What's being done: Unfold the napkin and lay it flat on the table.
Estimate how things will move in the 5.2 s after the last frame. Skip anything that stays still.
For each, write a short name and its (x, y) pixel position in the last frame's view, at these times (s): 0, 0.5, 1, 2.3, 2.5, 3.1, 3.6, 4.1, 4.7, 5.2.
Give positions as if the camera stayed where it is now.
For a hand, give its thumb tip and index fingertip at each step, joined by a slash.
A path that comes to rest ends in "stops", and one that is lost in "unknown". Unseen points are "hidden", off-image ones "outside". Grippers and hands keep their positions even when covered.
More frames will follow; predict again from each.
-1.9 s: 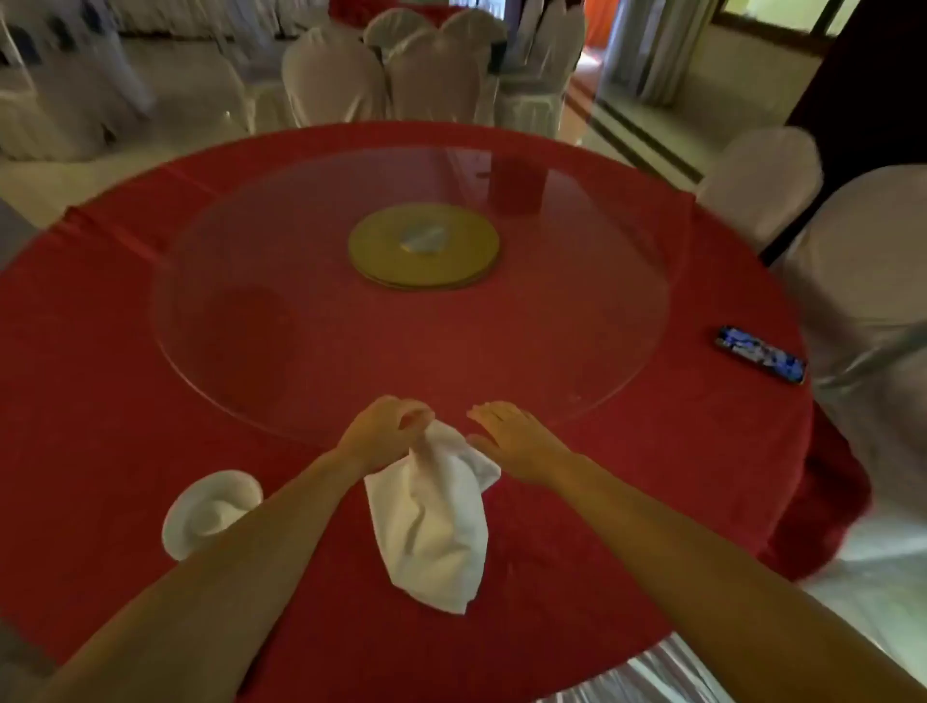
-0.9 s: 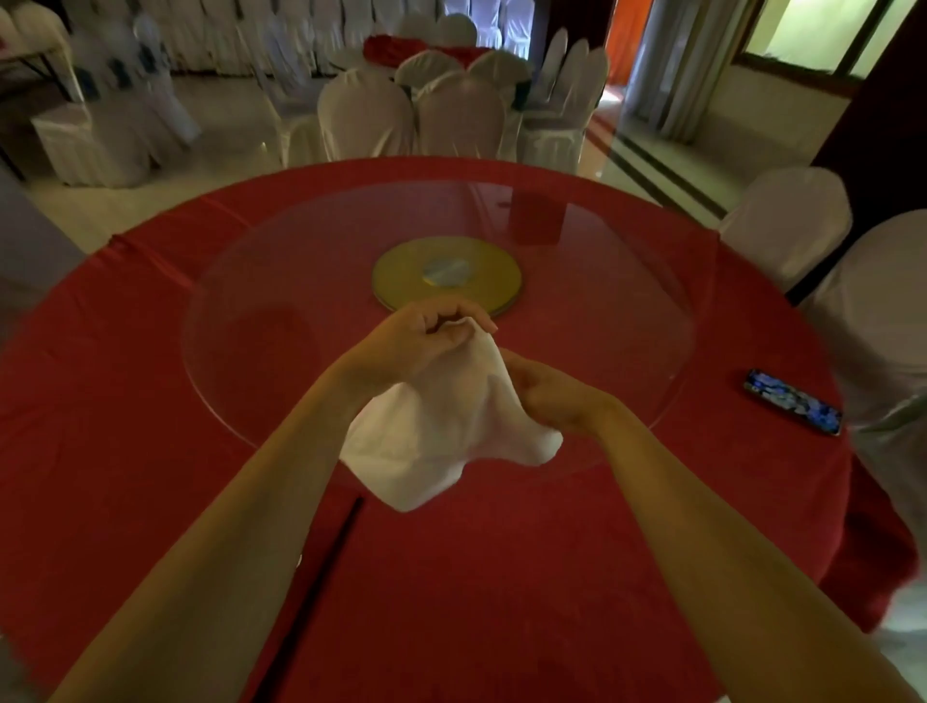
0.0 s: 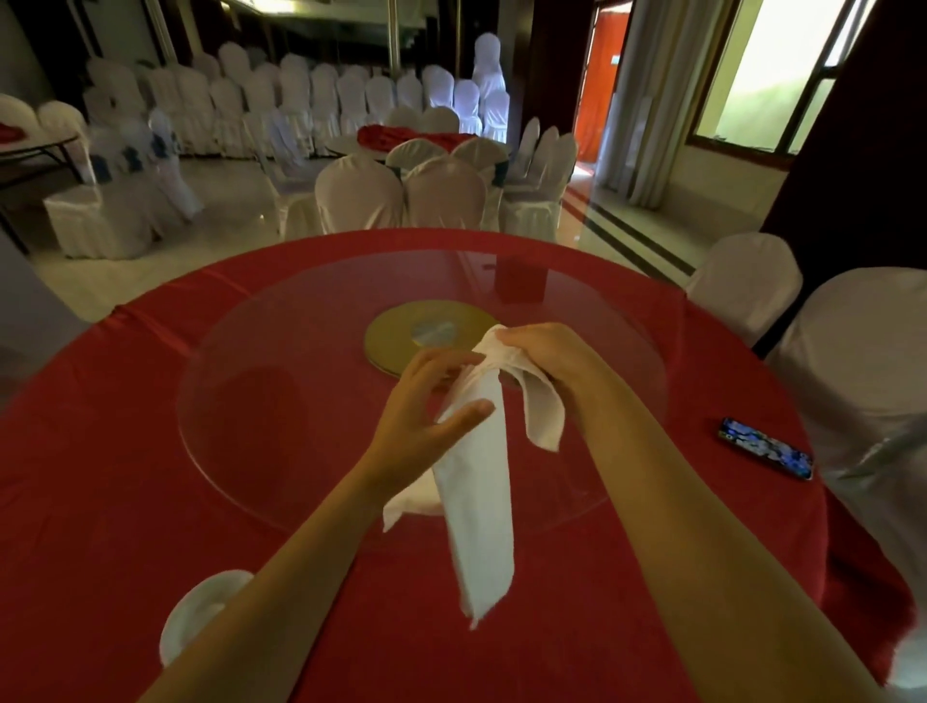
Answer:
white cloth napkin: (472, 464) (442, 425) (505, 469) (478, 405) (493, 409) (460, 478) (449, 498) (455, 482) (470, 477) (481, 490)
left hand: (494, 399)/(487, 359) (495, 311)/(465, 328) (489, 295)/(484, 311) (335, 283)/(347, 279) (354, 248)/(377, 239) (402, 371)/(409, 374) (421, 435)/(425, 404) (451, 491)/(444, 463) (407, 572)/(415, 561) (394, 557)/(383, 550)
right hand: (496, 336)/(490, 347) (525, 288)/(542, 263) (559, 271)/(523, 267) (659, 224)/(653, 264) (655, 242)/(664, 277) (563, 352)/(567, 356) (510, 401)/(519, 387) (536, 463)/(533, 456) (544, 531)/(570, 538) (604, 572)/(598, 577)

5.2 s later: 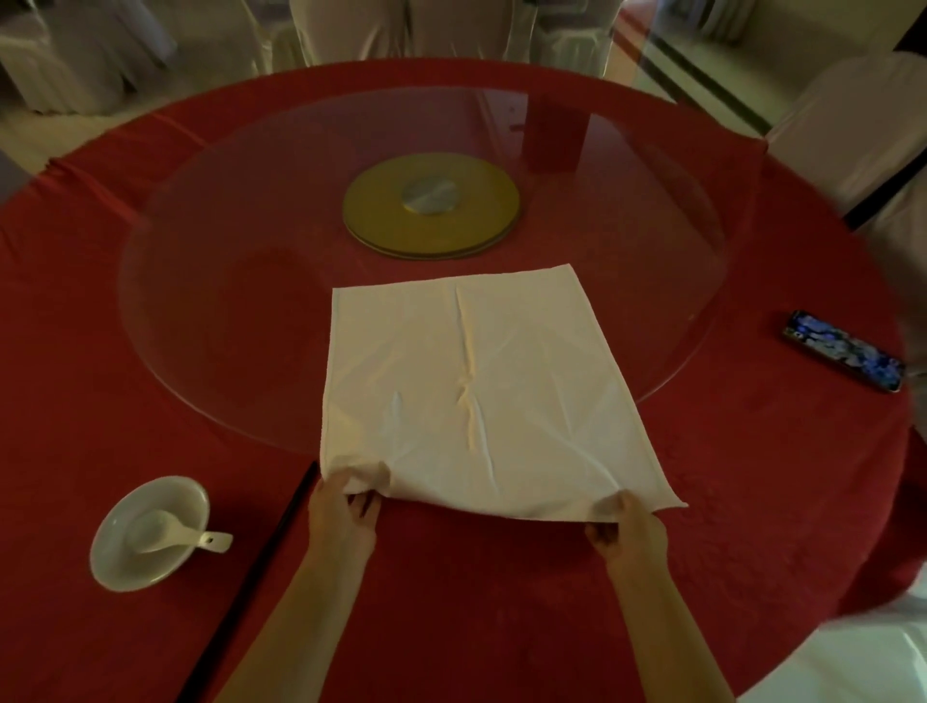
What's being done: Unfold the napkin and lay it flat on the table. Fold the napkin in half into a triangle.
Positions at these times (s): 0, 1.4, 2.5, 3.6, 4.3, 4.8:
white cloth napkin: (471, 394) (434, 382) (412, 382) (418, 393) (416, 383) (416, 378)
left hand: (360, 469)/(351, 458) (445, 401)/(458, 393) (328, 303)/(331, 293) (407, 343)/(392, 314) (408, 342)/(395, 311) (408, 357)/(400, 325)
right hand: (614, 493)/(606, 497) (477, 392)/(466, 392) (518, 297)/(515, 282) (446, 336)/(446, 305) (552, 300)/(572, 285) (516, 275)/(531, 263)

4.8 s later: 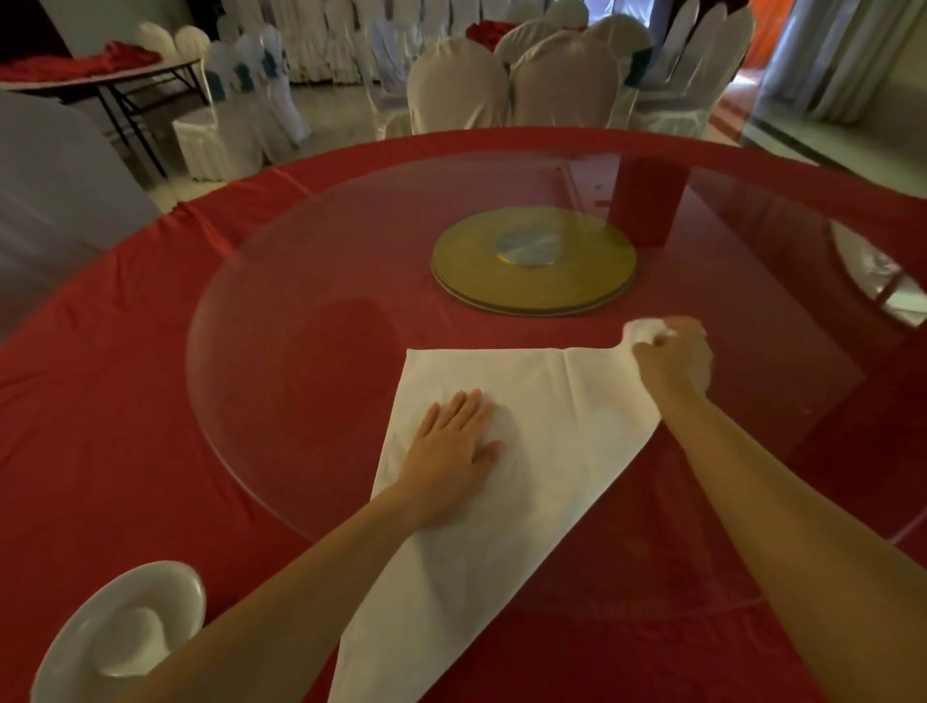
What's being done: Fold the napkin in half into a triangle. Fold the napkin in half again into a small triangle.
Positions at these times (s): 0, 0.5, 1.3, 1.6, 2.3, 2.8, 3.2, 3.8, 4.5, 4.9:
white cloth napkin: (500, 464) (465, 487) (473, 483) (475, 481) (480, 490) (476, 466) (477, 469) (506, 489) (520, 482) (528, 479)
left hand: (493, 435)/(487, 391) (455, 336)/(436, 351) (424, 359)/(425, 338) (477, 396)/(482, 362) (476, 397)/(458, 357) outside/(466, 646) outside (435, 444)/(431, 424) (426, 413)/(428, 413) (430, 410)/(425, 408)
right hand: (648, 341)/(667, 328) (500, 431)/(502, 372) (588, 458)/(577, 444) (544, 433)/(556, 391) (537, 421)/(560, 383) (561, 572)/(525, 549) (549, 553)/(535, 548) (592, 633)/(596, 597) (631, 549)/(640, 545) (658, 564)/(666, 564)

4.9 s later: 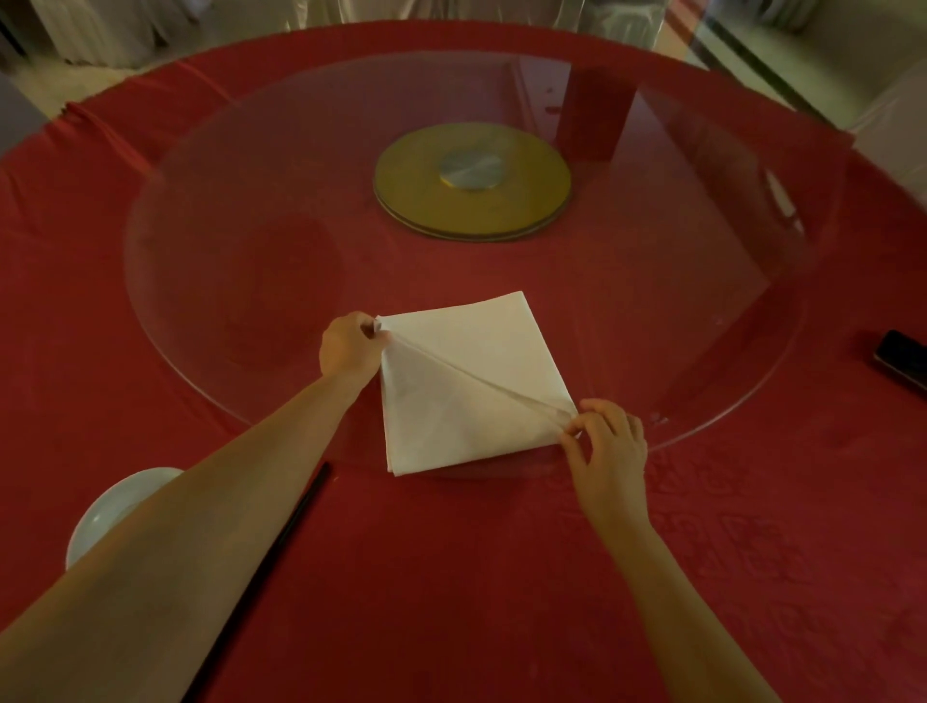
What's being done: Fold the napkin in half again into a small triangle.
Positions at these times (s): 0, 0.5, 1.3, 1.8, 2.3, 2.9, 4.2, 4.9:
white cloth napkin: (468, 384) (469, 380) (461, 383) (465, 385) (462, 383) (470, 388) (463, 383) (496, 444)
left hand: (382, 331)/(377, 329) (378, 331)/(374, 315) (409, 357)/(418, 347) (461, 371)/(463, 333) (442, 361)/(425, 321) (445, 363)/(426, 322) (397, 335)/(405, 343) (420, 432)/(420, 422)
right hand: (563, 438)/(569, 437) (580, 419)/(580, 403) (555, 443)/(565, 438) (494, 412)/(514, 370) (493, 385)/(519, 341) (509, 329)/(528, 295) (564, 434)/(546, 435) (617, 447)/(634, 418)

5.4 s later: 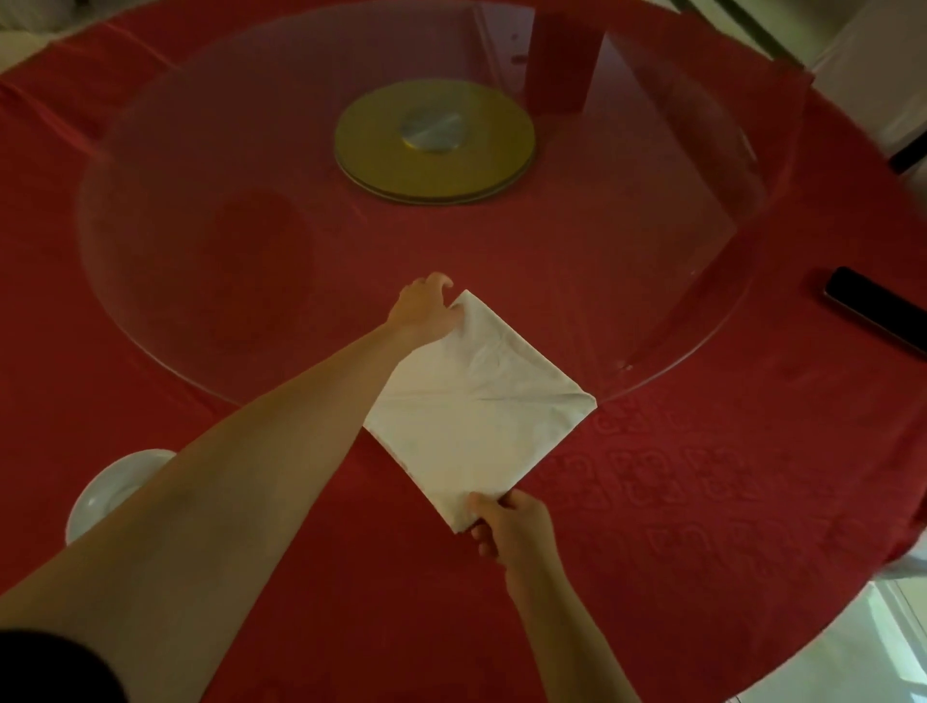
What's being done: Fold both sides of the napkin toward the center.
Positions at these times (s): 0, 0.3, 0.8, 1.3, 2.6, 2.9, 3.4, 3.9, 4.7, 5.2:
white cloth napkin: (474, 403) (484, 406) (500, 309) (488, 273) (474, 556) (472, 559) (468, 556) (468, 555) (471, 556) (458, 557)
left hand: (460, 307)/(447, 288) (467, 307)/(463, 305) (412, 229)/(413, 221) (362, 190)/(366, 141) (328, 539)/(350, 524) (346, 552)/(356, 516) (448, 636)/(452, 622) (458, 636)/(462, 626) (490, 647)/(491, 621) (492, 651)/(495, 619)
right hand: (473, 503)/(470, 508) (523, 492)/(514, 494) (645, 346)/(649, 339) (614, 278)/(613, 251) (571, 490)/(574, 460) (530, 569)/(536, 523) (512, 609)/(499, 603) (501, 620)/(496, 617) (542, 602)/(515, 607) (468, 552)/(453, 498)

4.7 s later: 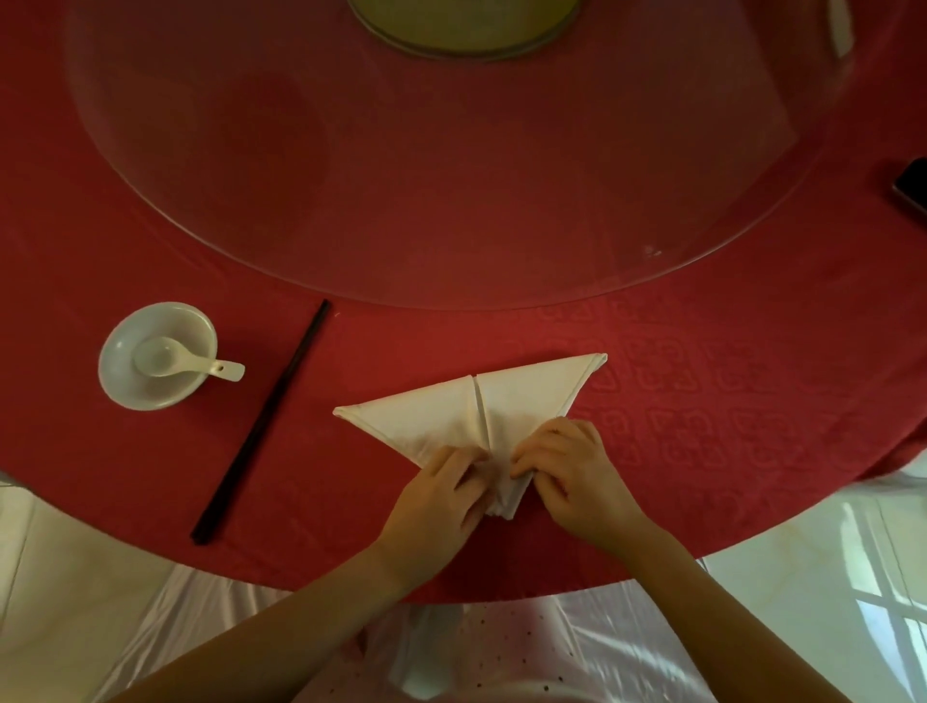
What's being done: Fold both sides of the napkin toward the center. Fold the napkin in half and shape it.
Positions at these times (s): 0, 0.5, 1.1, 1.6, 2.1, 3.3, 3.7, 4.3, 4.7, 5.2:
white cloth napkin: (479, 420) (467, 423) (485, 423) (491, 427) (487, 426) (469, 403) (468, 399) (474, 399) (458, 404) (468, 398)
left hand: (491, 496)/(493, 477) (492, 500)/(498, 477) (457, 385)/(459, 362) (471, 436)/(524, 366) (486, 419)/(537, 394) (401, 451)/(419, 413) (425, 439)/(402, 390) (445, 427)/(416, 381) (443, 429)/(408, 384) (445, 430)/(407, 381)
right hand: (543, 463)/(517, 465) (476, 418)/(465, 371) (494, 473)/(512, 458) (486, 484)/(519, 439) (473, 469)/(532, 403) (543, 428)/(531, 403) (538, 417)/(538, 371) (526, 406)/(525, 359) (460, 408)/(446, 358) (523, 401)/(524, 356)

